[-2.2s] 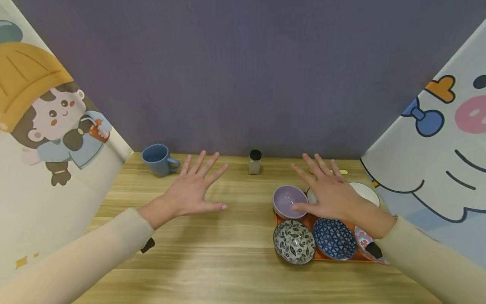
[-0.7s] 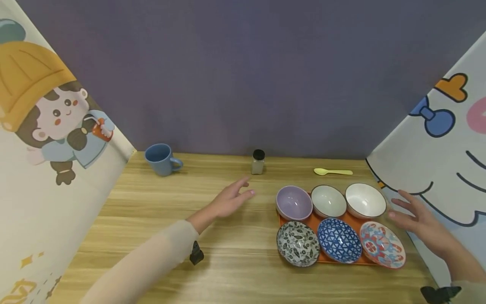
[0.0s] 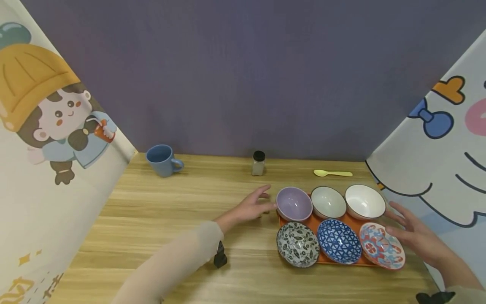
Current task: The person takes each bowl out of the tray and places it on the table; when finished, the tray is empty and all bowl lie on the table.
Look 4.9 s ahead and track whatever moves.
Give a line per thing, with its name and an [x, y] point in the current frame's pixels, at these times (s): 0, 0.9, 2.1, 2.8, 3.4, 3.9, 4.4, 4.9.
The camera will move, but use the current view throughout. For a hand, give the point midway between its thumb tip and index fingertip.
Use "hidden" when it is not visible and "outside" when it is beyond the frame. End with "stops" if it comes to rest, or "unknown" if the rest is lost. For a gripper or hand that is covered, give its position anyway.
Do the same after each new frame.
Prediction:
purple bowl: [294, 204] [294, 204] [294, 204] [292, 204] [273, 201] [254, 192] [222, 187] [184, 190]
left hand: [275, 195] [284, 200] [283, 201] [282, 197] [262, 195] [241, 188] [207, 185] [167, 189]
right hand: [393, 213] [390, 217] [388, 217] [386, 214] [382, 213] [378, 212] [378, 210] [375, 209]

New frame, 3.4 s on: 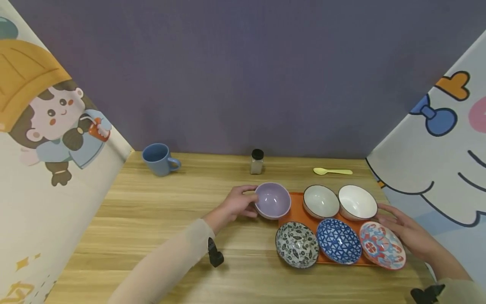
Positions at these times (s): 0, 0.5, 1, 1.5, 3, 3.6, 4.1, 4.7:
purple bowl: [272, 201] [252, 192] [220, 187] [180, 190] [133, 195] [131, 196] [130, 196] [137, 194]
left hand: [261, 195] [239, 188] [204, 185] [164, 189] [116, 202] [114, 203] [110, 201] [145, 165]
right hand: [383, 212] [379, 211] [378, 209] [375, 208] [369, 207] [368, 207] [369, 208] [370, 211]

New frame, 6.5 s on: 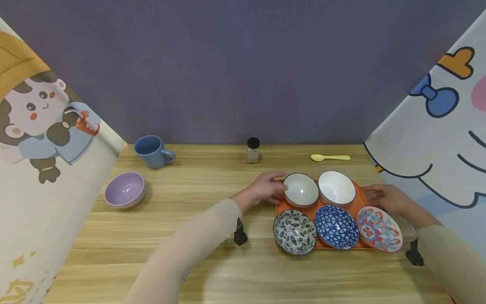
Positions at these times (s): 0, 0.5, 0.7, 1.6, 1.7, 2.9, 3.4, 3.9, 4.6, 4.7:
pale gray bowl with dark rim: [301, 190] [301, 190] [301, 190] [302, 188] [301, 185] [222, 176] [192, 181] [183, 184] [176, 185] [175, 184]
left hand: [290, 181] [292, 185] [292, 185] [292, 180] [290, 177] [208, 175] [177, 182] [167, 186] [159, 188] [159, 188]

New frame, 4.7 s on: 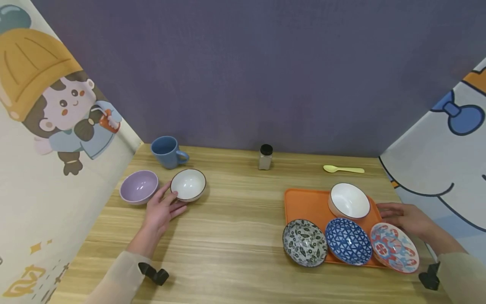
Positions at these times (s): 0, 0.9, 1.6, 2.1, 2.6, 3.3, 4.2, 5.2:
left hand: [172, 187] [171, 191] [212, 213] [268, 190] [300, 180] [332, 187] [338, 190] [340, 197]

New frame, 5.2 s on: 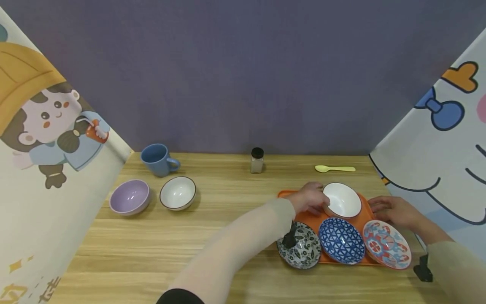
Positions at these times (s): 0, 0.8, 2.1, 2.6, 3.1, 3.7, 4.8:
white bowl with dark rim: [342, 201] [343, 202] [301, 176] [264, 175] [244, 184] [228, 190] [226, 193]
left hand: [332, 197] [334, 196] [287, 170] [250, 173] [230, 185] [214, 195] [213, 198]

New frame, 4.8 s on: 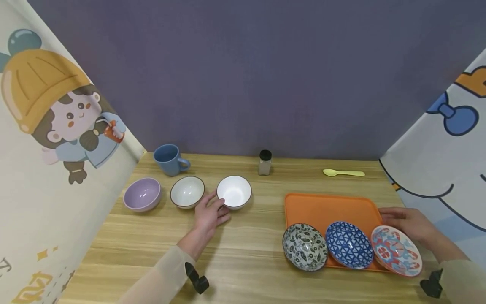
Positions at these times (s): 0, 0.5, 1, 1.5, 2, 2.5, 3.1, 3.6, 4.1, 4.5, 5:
black and white floral bowl: [305, 247] [305, 247] [305, 247] [305, 247] [305, 247] [305, 247] [305, 246] [305, 246] [304, 248] [305, 248] [300, 234]
left hand: [221, 197] [221, 201] [241, 227] [266, 224] [284, 229] [292, 234] [294, 239] [293, 239] [292, 241] [292, 239] [285, 226]

